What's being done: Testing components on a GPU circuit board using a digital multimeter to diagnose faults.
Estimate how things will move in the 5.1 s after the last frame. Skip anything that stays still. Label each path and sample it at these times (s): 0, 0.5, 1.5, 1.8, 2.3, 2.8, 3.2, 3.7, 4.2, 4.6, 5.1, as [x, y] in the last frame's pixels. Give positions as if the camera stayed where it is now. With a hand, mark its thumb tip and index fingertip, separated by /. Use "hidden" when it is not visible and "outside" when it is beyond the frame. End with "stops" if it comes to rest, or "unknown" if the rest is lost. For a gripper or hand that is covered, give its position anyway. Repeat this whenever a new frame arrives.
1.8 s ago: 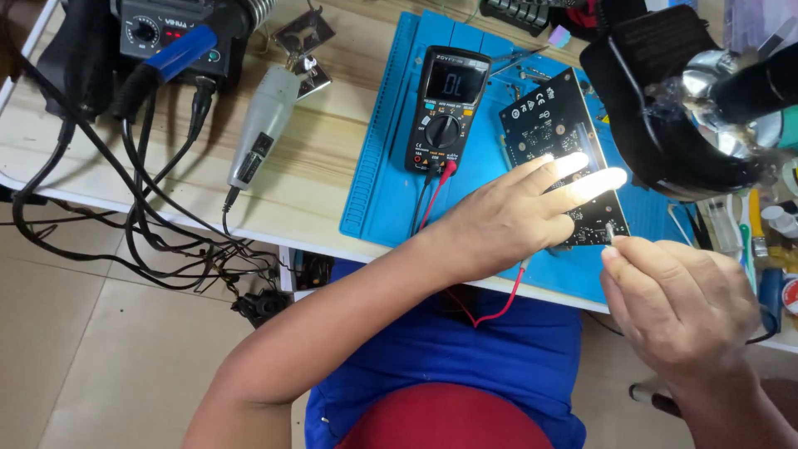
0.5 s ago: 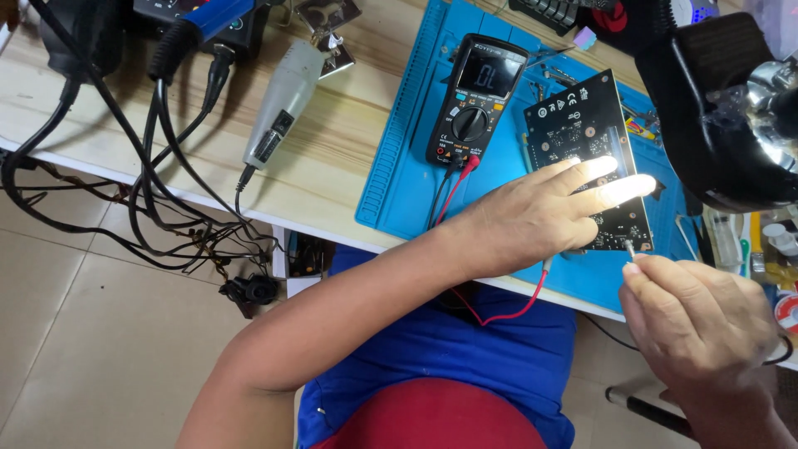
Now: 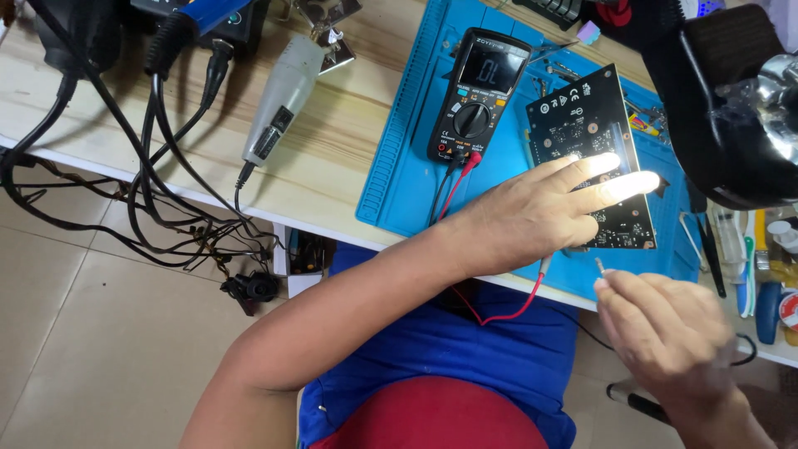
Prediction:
black multimeter probe: [603, 274] [578, 281] [613, 244] [639, 243] [646, 244] [645, 255] [681, 261] [689, 237] [653, 341] [563, 421] [606, 386]
red multimeter probe: [546, 263] [547, 257] [554, 258] [555, 258] [555, 258] [554, 256] [542, 254] [532, 251] [529, 254] [524, 253] [538, 248]
black GPU circuit board: [589, 148] [589, 146] [588, 146] [587, 146] [589, 145] [588, 144] [588, 146] [595, 161] [598, 172] stops
left hand: [581, 205]/[557, 237] [580, 206]/[557, 233] [586, 218]/[571, 232] [595, 219]/[573, 230] [596, 218]/[569, 231] [587, 212]/[569, 229] [590, 214]/[559, 228] [557, 210]/[550, 231] [533, 212]/[541, 239] [544, 210]/[545, 234] [563, 214]/[558, 226]
right hand: [596, 286]/[602, 291] [577, 291]/[578, 295] [603, 251]/[602, 264] [633, 246]/[629, 259] [637, 252]/[636, 263] [653, 253]/[653, 261] [656, 245]/[669, 226] [680, 235]/[697, 230] [679, 304]/[676, 303] [570, 393]/[566, 382] [584, 370]/[590, 341]

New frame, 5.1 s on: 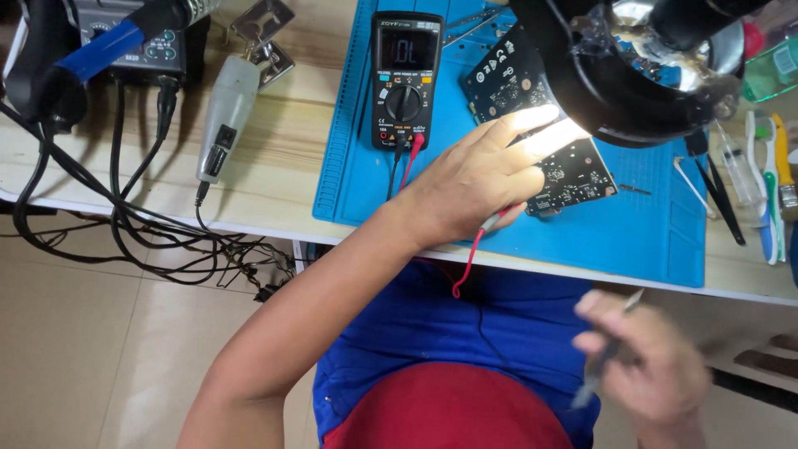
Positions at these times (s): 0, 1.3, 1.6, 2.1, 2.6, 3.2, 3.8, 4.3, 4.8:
black multimeter probe: [603, 353] [639, 210] [638, 212] [633, 214] [626, 222] [626, 223] [626, 224] [688, 256] [651, 237]
right hand: [580, 339]/[582, 308] [614, 170]/[641, 161] [611, 171]/[638, 161] [608, 174]/[637, 165] [599, 181]/[632, 175] [599, 180]/[630, 175] [597, 182]/[627, 175] [679, 253]/[700, 223] [628, 209]/[637, 205]

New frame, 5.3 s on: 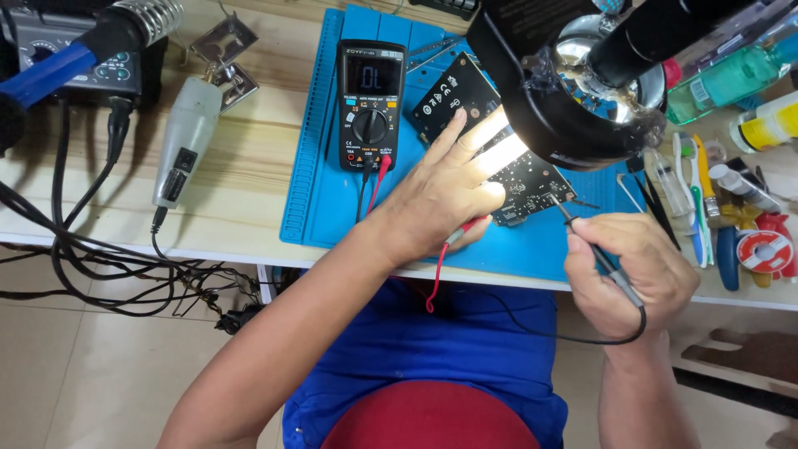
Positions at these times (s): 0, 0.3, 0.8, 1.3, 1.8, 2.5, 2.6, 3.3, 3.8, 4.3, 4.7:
black multimeter probe: [601, 256] [600, 248] [598, 247] [594, 254] [594, 259] [589, 265] [588, 265] [563, 254] [558, 248] [554, 256] [545, 248]
right hand: [580, 225]/[579, 227] [576, 220]/[578, 219] [576, 221]/[580, 218] [573, 230]/[575, 227] [572, 241]/[580, 234] [574, 245]/[574, 241] [570, 252]/[574, 241] [547, 240]/[549, 233] [551, 240]/[545, 231] [548, 245]/[542, 239] [542, 242]/[537, 234]

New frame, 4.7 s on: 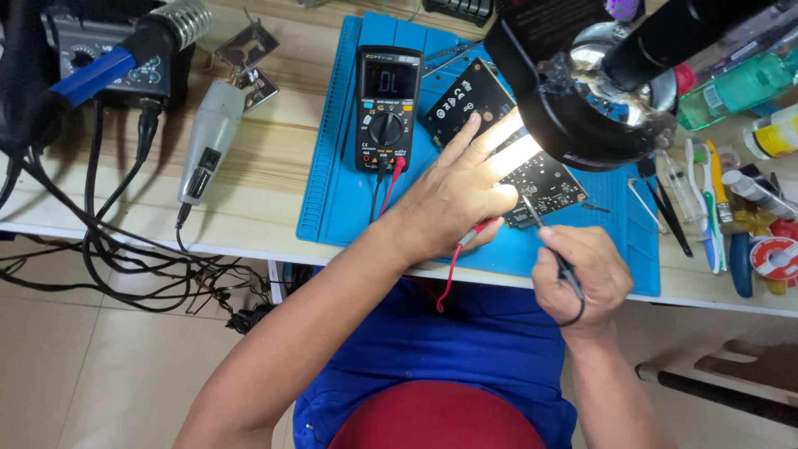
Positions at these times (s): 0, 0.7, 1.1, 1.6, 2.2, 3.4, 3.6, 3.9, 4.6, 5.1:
black multimeter probe: [555, 249] [572, 259] [588, 238] [584, 239] [567, 245] [567, 234] [582, 244] [581, 255] [585, 260] [592, 250]
left hand: [488, 208]/[483, 214] [509, 210]/[498, 206] [509, 210]/[497, 206] [509, 211]/[498, 206] [508, 210]/[496, 206] [510, 208]/[497, 207] [511, 209]/[496, 205] [512, 208]/[499, 206] [509, 205]/[495, 203] [487, 213]/[482, 211]
right hand: [553, 244]/[547, 236] [559, 246]/[556, 241] [582, 240]/[581, 231] [572, 241]/[573, 224] [561, 244]/[559, 229] [561, 247]/[558, 225] [575, 256]/[573, 232] [574, 262]/[568, 241] [575, 258]/[584, 254] [594, 284]/[594, 261]

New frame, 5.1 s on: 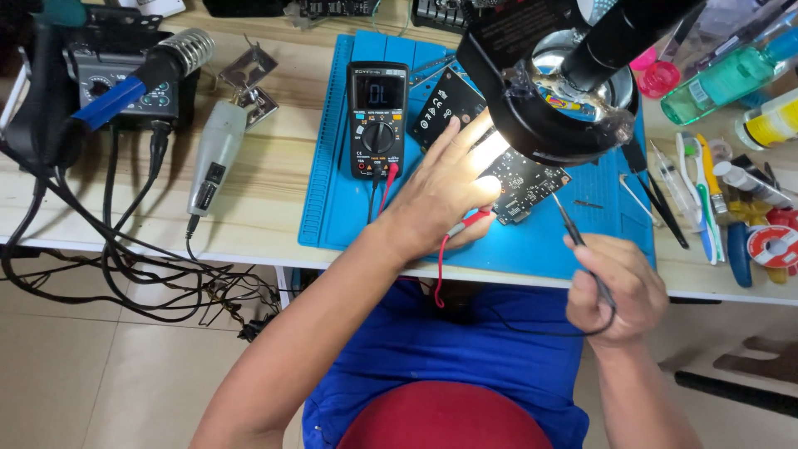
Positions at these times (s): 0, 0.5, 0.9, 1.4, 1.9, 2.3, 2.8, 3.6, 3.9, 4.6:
black multimeter probe: [579, 243] [565, 228] [553, 237] [567, 225] [549, 235] [582, 235] [586, 236] [585, 241] stops
left hand: [478, 213]/[472, 211] [500, 203]/[487, 204] [498, 207]/[481, 206] [478, 210]/[469, 211] stops
right hand: [582, 276]/[582, 255] [566, 248]/[563, 228] [557, 251]/[553, 241] [577, 245]/[572, 232] [569, 251]/[553, 242] [580, 240]/[583, 235] [594, 230]/[586, 237] [597, 243]/[593, 241] [600, 258]/[597, 248] [594, 258]/[589, 249]

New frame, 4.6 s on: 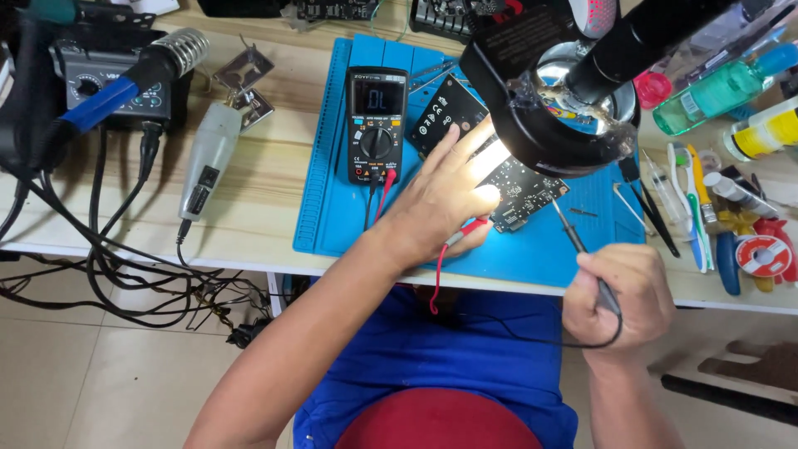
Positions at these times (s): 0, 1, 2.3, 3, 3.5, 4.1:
black multimeter probe: [585, 256] [533, 265] [541, 256] [556, 269] [590, 252] [568, 246]
left hand: [474, 220]/[469, 220] [496, 215]/[484, 212] [494, 214]/[484, 214] [479, 219]/[470, 218] [474, 220]/[469, 220] [497, 213]/[484, 213]
right hand: [591, 267]/[586, 258] [536, 278]/[531, 273] [545, 269]/[538, 261] [548, 271]/[557, 270] [582, 267]/[585, 243] [560, 253]/[559, 240]

